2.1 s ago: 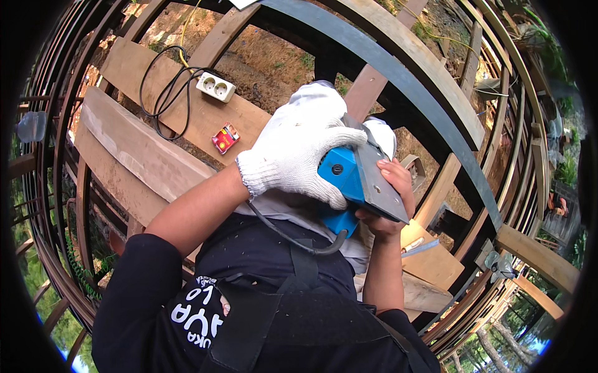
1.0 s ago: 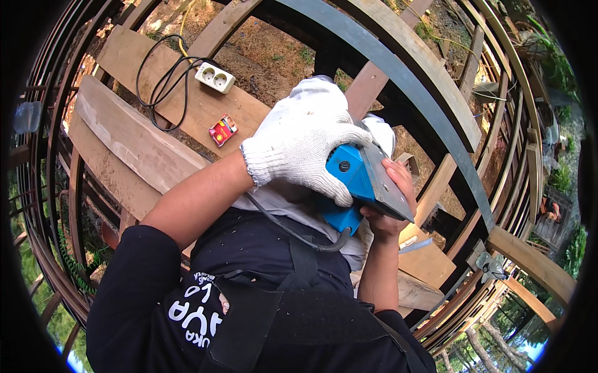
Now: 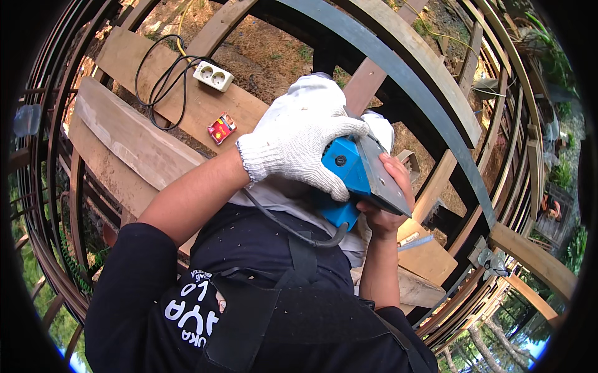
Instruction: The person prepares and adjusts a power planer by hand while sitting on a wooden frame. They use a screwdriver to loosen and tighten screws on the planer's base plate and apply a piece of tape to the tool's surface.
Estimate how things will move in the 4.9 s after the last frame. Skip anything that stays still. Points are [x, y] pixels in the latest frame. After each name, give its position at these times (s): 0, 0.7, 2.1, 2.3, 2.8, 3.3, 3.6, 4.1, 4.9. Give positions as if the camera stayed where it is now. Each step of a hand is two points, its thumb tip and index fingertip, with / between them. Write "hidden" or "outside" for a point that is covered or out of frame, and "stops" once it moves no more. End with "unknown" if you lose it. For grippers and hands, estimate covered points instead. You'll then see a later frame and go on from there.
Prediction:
blue power planer: [360, 176] [361, 177] [338, 145] [342, 145] [360, 155] [367, 161] [359, 161] [349, 148] [341, 145]
left hand: [339, 194]/[360, 127] [338, 196]/[359, 132] [312, 163]/[325, 96] [320, 169]/[325, 94] [337, 183]/[357, 112] [342, 184]/[358, 107] [337, 191]/[348, 107] [326, 176]/[332, 95] [317, 161]/[328, 99]
right hand: [347, 208]/[386, 164] [345, 208]/[388, 165] [325, 162]/[385, 138] [328, 163]/[387, 141] [343, 174]/[393, 149] [361, 186]/[392, 153] [343, 184]/[388, 156] [334, 165]/[389, 146] [334, 161]/[378, 142]

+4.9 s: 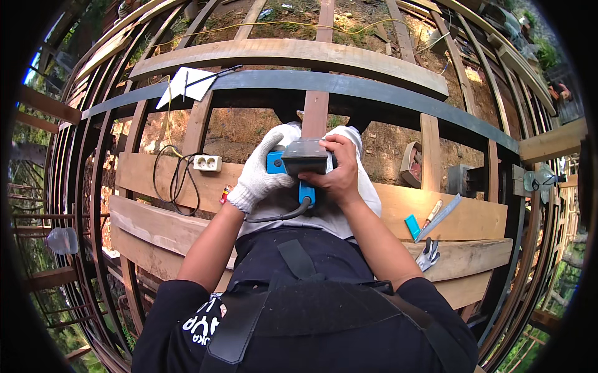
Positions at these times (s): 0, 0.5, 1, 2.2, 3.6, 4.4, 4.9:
blue power planer: [302, 162] [304, 166] [305, 164] [306, 154] [321, 174] [311, 168] [322, 169]
left hand: [292, 183]/[280, 138] [293, 189]/[280, 142] [294, 185]/[280, 137] [301, 161]/[292, 112] [354, 295]/[335, 274] [291, 194]/[309, 164] [301, 197]/[321, 169]
right hand: [300, 175]/[323, 144] [304, 184]/[326, 152] [304, 179]/[325, 149] [300, 159]/[325, 135] [325, 201]/[347, 154] [311, 196]/[323, 167] [423, 200]/[438, 195]

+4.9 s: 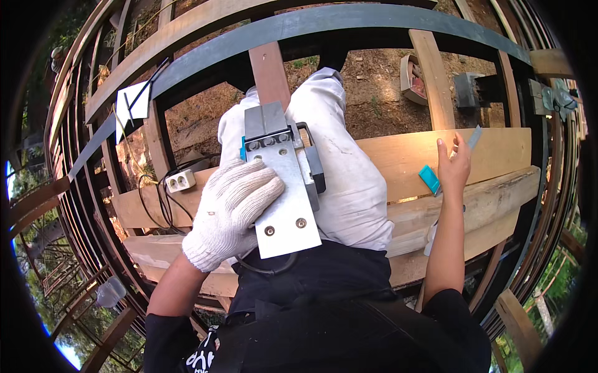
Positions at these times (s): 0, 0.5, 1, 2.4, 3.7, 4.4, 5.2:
wooden-handled screwdriver: [459, 152] [467, 148] [347, 67] [240, 82] [227, 88] [238, 89] [208, 94]
right hand: [436, 145]/[454, 134] [465, 139]/[477, 135] [386, 39]/outside [263, 47]/[222, 42] [240, 45]/[218, 20] [244, 14]/[228, 31] [240, 19]/[221, 45]

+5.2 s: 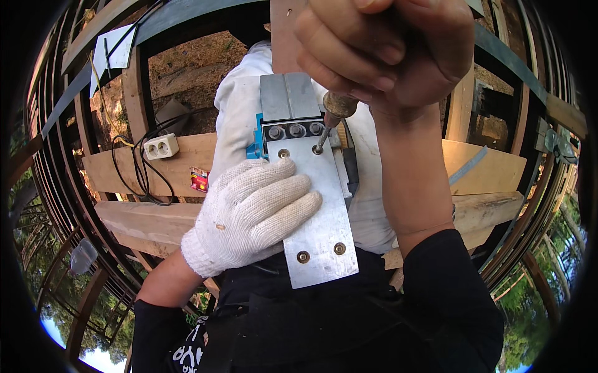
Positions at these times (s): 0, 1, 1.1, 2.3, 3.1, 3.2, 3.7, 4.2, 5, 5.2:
blue power planer: [305, 173] [307, 184] [307, 186] [305, 189] stops
wooden-handled screwdriver: [338, 104] [451, 189] [449, 195] [396, 292] [382, 347] [369, 328] [368, 353] [372, 318] [339, 371] [350, 360]
left hand: [289, 225]/[316, 197] [290, 230]/[319, 206] [291, 231]/[321, 208] [301, 248]/[320, 231] [299, 246]/[318, 231] [301, 246]/[320, 232] [302, 245]/[321, 232] [303, 245]/[320, 232] stops

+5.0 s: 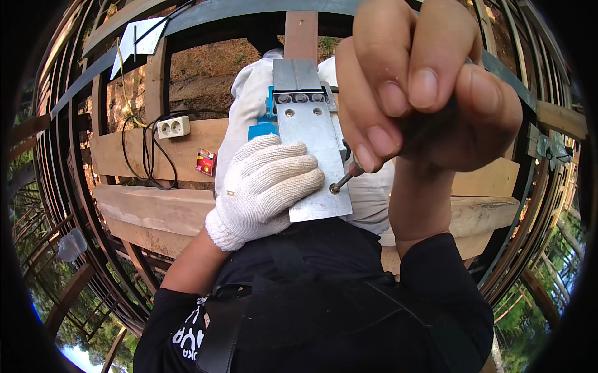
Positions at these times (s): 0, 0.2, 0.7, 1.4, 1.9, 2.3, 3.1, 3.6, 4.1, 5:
blue power planer: [306, 137] [308, 135] [308, 134] [307, 133] [307, 137] [306, 133] [303, 129] [309, 124] [301, 126] [293, 118]
wooden-handled screwdriver: [360, 166] [369, 155] [374, 149] [378, 147] [362, 154] [416, 163] [388, 142] [389, 139] [384, 138] [351, 127]
left hand: [305, 200]/[321, 176] [308, 200]/[322, 175] [310, 197]/[322, 172] [309, 195]/[323, 170] [302, 192]/[319, 172] [303, 196]/[310, 162] [298, 143]/[264, 80] [300, 138]/[268, 80] [294, 146]/[265, 100] [264, 137]/[263, 89]
right hand: [486, 58]/[425, 55] [505, 95]/[446, 92] [507, 98]/[471, 83] [508, 68]/[462, 64] [523, 113]/[473, 93] [535, 125]/[483, 81] [370, 144]/[370, 110] [372, 132]/[371, 105] [354, 135]/[357, 106] [316, 140]/[328, 89]

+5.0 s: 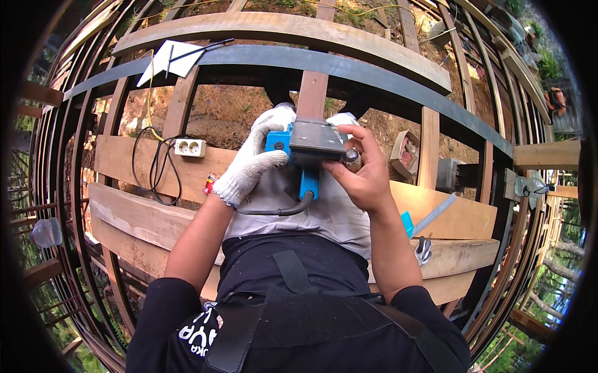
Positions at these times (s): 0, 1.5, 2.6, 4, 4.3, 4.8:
right hand: [324, 165]/[337, 129] [322, 161]/[337, 119] [327, 166]/[338, 123] [320, 171]/[342, 119] [319, 169]/[343, 116] [318, 166]/[345, 110]

